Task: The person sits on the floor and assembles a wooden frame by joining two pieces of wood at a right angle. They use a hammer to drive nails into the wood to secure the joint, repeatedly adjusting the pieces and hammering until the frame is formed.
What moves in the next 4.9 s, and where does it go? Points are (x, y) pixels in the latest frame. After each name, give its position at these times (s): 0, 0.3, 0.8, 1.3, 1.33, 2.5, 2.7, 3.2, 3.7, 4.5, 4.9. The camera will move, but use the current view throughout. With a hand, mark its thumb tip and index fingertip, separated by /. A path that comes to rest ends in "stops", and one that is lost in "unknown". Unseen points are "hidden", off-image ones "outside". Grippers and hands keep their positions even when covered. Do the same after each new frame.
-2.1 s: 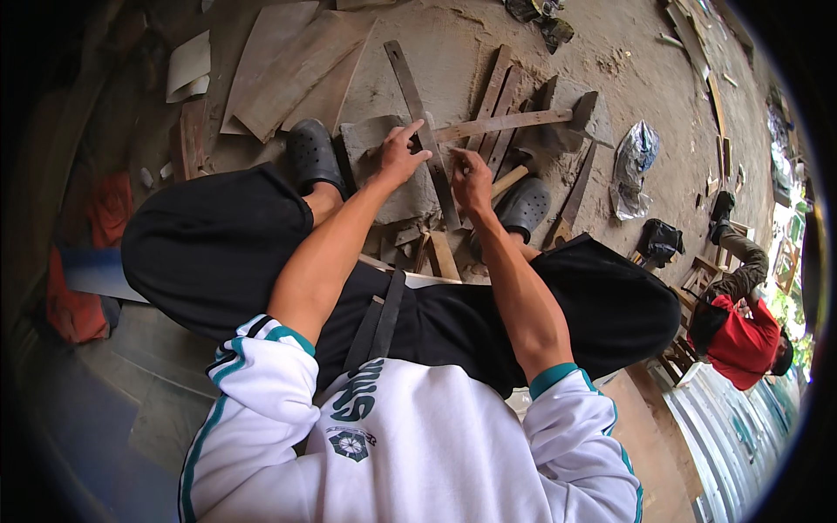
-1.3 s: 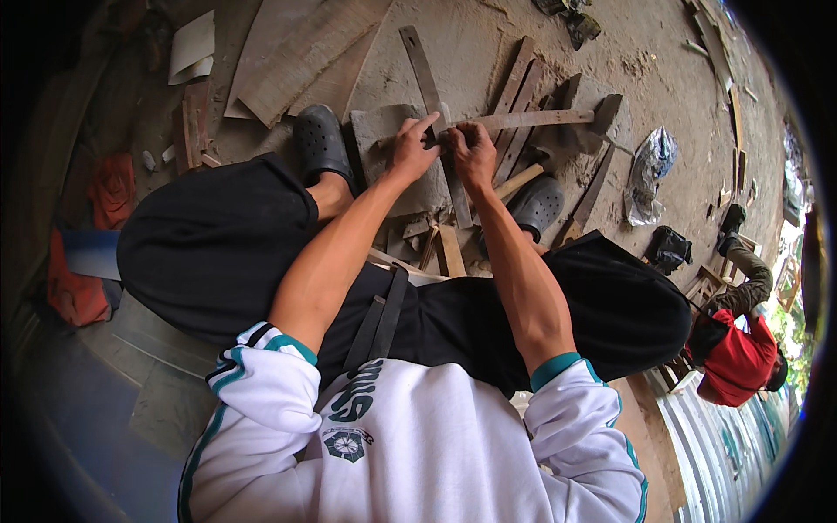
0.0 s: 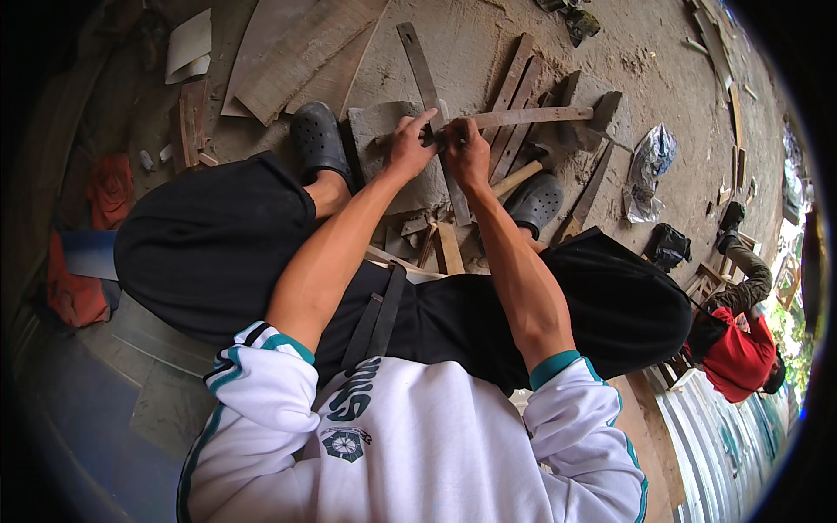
claw hammer with wooden handle: (519, 175) (519, 175) (519, 175) (520, 174) (525, 174) (534, 173) (493, 174) (485, 178) (478, 182) (463, 160) (464, 162)
left hand: (441, 141)/(435, 110) (442, 140)/(434, 110) (442, 133)/(445, 124) (437, 127)/(435, 123) (437, 127)/(435, 123) (435, 120)/(426, 113) (437, 121)/(430, 114) (437, 123)/(431, 116) (437, 125)/(435, 120) (439, 130)/(439, 125) (439, 130)/(441, 125)
right hand: (448, 129)/(455, 125) (448, 130)/(454, 126) (447, 136)/(446, 129) (518, 143)/(527, 142) (519, 150)/(528, 151) (507, 164)/(516, 177) (467, 179)/(480, 182) (448, 195)/(479, 191) (455, 196)/(474, 193) (449, 166)/(461, 160) (451, 169)/(460, 164)

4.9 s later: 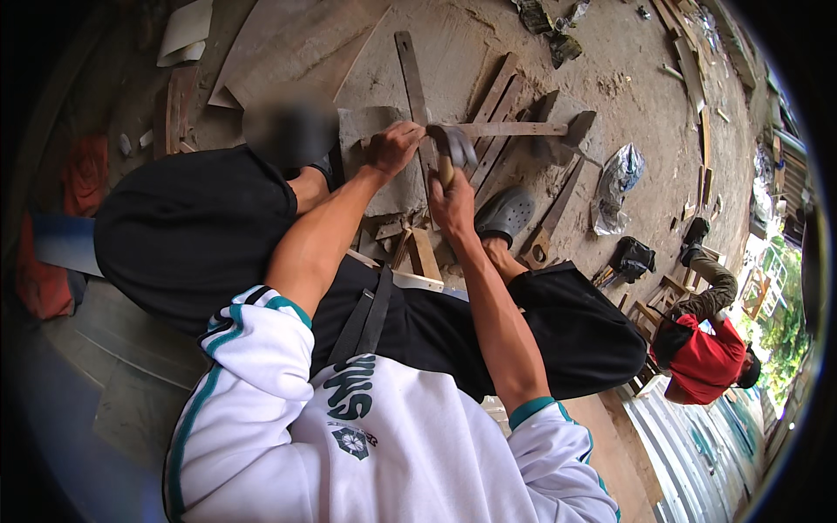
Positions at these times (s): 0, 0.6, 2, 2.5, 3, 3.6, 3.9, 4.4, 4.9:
light brown wooden slat: (471, 129) (481, 125) (473, 125) (470, 127) (469, 126) (476, 124) (470, 119) (475, 112) (475, 112)
claw hammer with wooden handle: (447, 166) (455, 165) (454, 170) (444, 179) (449, 174) (455, 192) (456, 182) stops
left hand: (422, 137)/(424, 132) (419, 136)/(422, 130) (412, 127)/(415, 112) (440, 103)/(396, 91) (410, 97)/(392, 88) (409, 74)/(385, 77) (413, 77)/(389, 79) (422, 77)/(399, 76) (419, 73)/(396, 73)
right hand: (433, 173)/(442, 170) (439, 170)/(446, 167) (440, 175)/(449, 178) (424, 192)/(443, 187) (429, 188)/(446, 186) (436, 197)/(449, 198) (436, 184)/(446, 198) (445, 178)/(455, 189) (442, 178)/(452, 190)

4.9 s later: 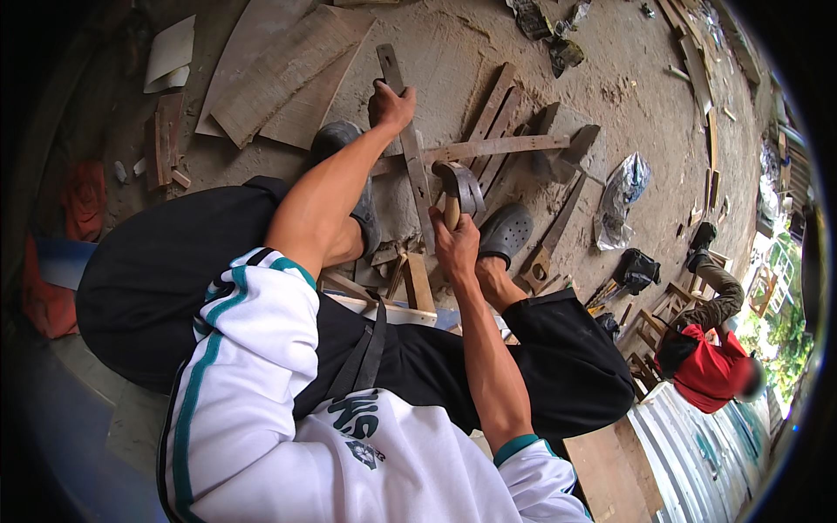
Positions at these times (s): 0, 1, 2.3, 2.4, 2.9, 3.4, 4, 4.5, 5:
claw hammer with wooden handle: (452, 209) (438, 194) (446, 189) (463, 195) (463, 193) (457, 207) (446, 207) (445, 202) (461, 213)
right hand: (434, 209)/(445, 220) (419, 199)/(429, 195) (435, 202)/(439, 208) (442, 198)/(445, 207) (441, 200)/(443, 216) (429, 196)/(427, 215) (412, 199)/(411, 215) (415, 198)/(412, 215) (439, 213)/(440, 227)

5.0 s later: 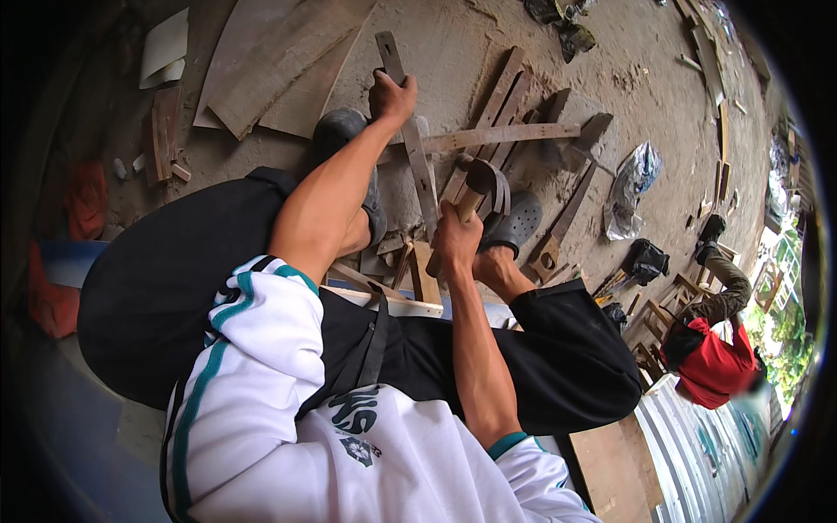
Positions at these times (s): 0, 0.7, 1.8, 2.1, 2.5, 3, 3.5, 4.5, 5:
claw hammer with wooden handle: (468, 203) (442, 184) (447, 185) (436, 191) (458, 203) (432, 186) (440, 190) (459, 200) (465, 201)
left hand: (409, 78)/(387, 80) (414, 79)/(391, 81) (413, 83)/(391, 85) (412, 80)/(390, 83) (409, 81)/(388, 85) (411, 83)/(389, 85) (409, 83)/(388, 86) (422, 78)/(416, 88) (418, 78)/(414, 91)
right hand: (445, 203)/(446, 217) (426, 189)/(433, 192) (426, 191)/(429, 206) (417, 194)/(420, 208) (423, 192)/(426, 210) (409, 189)/(411, 205) (416, 199)/(422, 212) (436, 205)/(440, 220) (443, 203)/(446, 218)

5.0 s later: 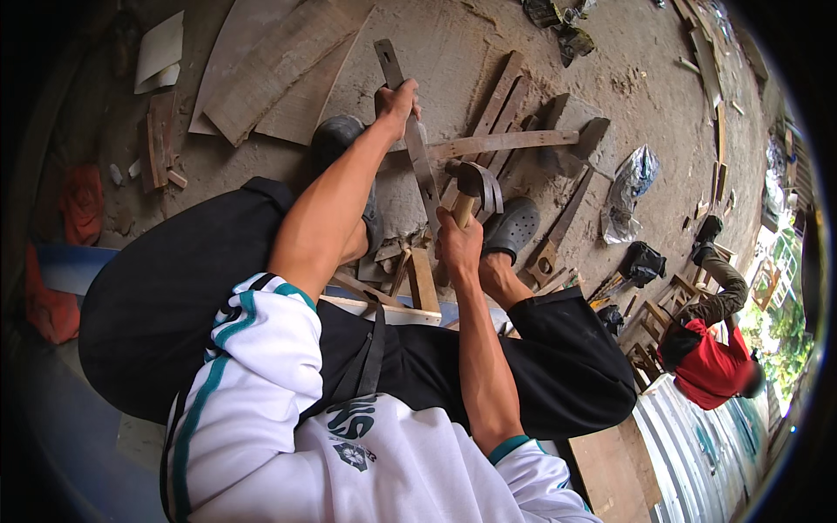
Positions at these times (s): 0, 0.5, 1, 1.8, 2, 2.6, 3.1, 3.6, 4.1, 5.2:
claw hammer with wooden handle: (463, 208) (461, 209) (460, 210) (459, 212) (454, 201) (451, 207) (435, 195) (467, 199) (437, 197) (459, 194)
right hand: (441, 211)/(445, 225) (439, 212)/(443, 227) (441, 214)/(442, 229) (439, 215)/(440, 230) (430, 203)/(439, 214) (429, 205)/(431, 207) (426, 206)/(430, 212) (442, 204)/(444, 206) (427, 210)/(430, 209) (439, 199)/(442, 197)

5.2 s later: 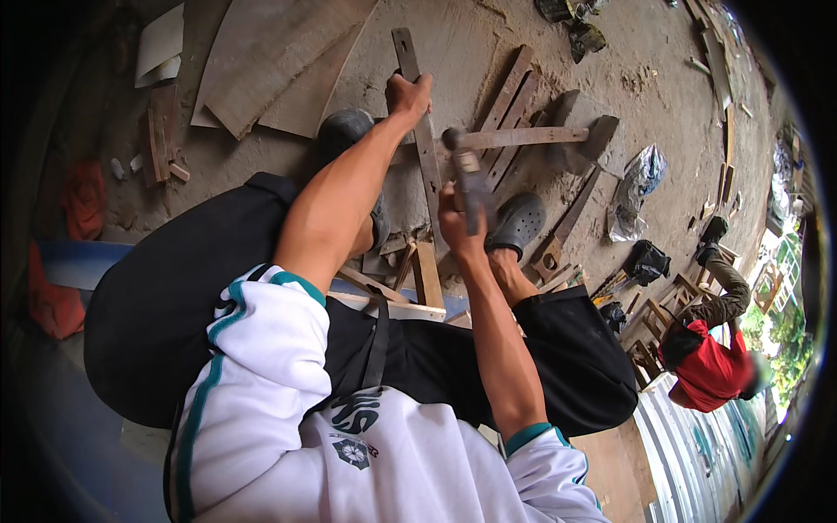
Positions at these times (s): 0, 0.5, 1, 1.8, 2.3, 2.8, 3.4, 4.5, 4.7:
dark wooden slat with holes: (425, 137) (421, 136) (423, 140) (415, 142) (419, 140) (419, 141) (403, 145) stops
light brown wooden slat: (483, 139) (483, 139) (483, 139) (493, 155) (476, 143) (463, 143) (453, 137) (445, 138) (453, 142)
claw hammer with wooden handle: (466, 191) (454, 183) (453, 183) (467, 195) (455, 196) (444, 194) (473, 194) (434, 182) (433, 181)
left hand: (428, 80)/(425, 93) (428, 81)/(423, 95) (427, 78)/(423, 95) (419, 74)/(415, 89) (420, 81)/(416, 95) (418, 82)/(414, 95) (391, 78)/(392, 96) stops
right hand: (445, 196)/(448, 194) (442, 195)/(444, 188) (444, 192)/(446, 188) (455, 206)/(456, 208) (442, 204)/(446, 208) (438, 201)/(443, 198) (457, 202)/(461, 212) (424, 198)/(429, 196) (433, 196)/(440, 192)

